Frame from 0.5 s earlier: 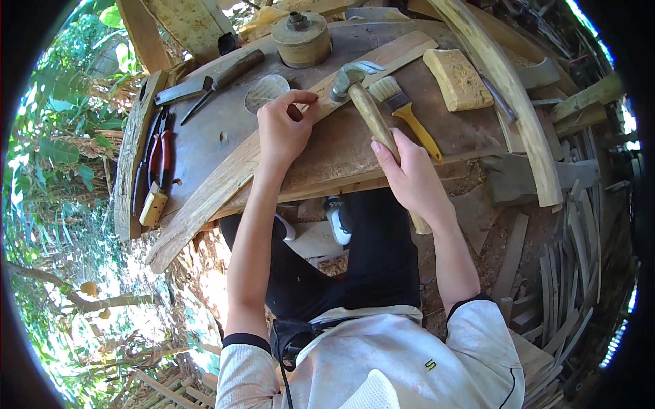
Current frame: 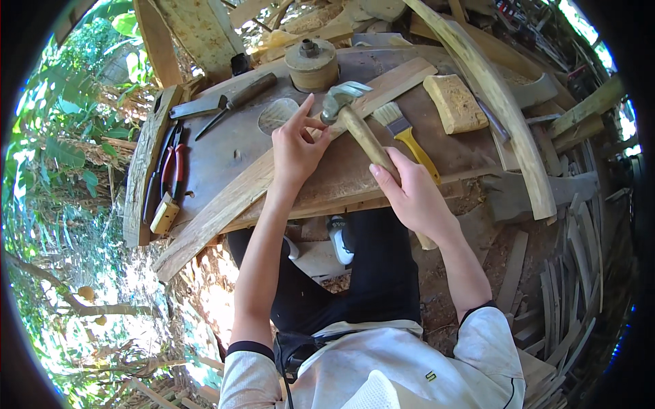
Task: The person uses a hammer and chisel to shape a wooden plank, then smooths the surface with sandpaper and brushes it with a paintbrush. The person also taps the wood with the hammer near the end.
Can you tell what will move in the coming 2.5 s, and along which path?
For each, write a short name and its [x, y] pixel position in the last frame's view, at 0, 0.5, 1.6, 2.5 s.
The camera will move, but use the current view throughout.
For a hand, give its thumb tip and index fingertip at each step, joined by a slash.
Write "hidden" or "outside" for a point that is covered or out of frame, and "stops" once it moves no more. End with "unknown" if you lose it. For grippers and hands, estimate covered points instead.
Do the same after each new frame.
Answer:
left hand: [326, 132]/[312, 97] [327, 132]/[313, 96] [325, 127]/[324, 122] [324, 128]/[323, 122]

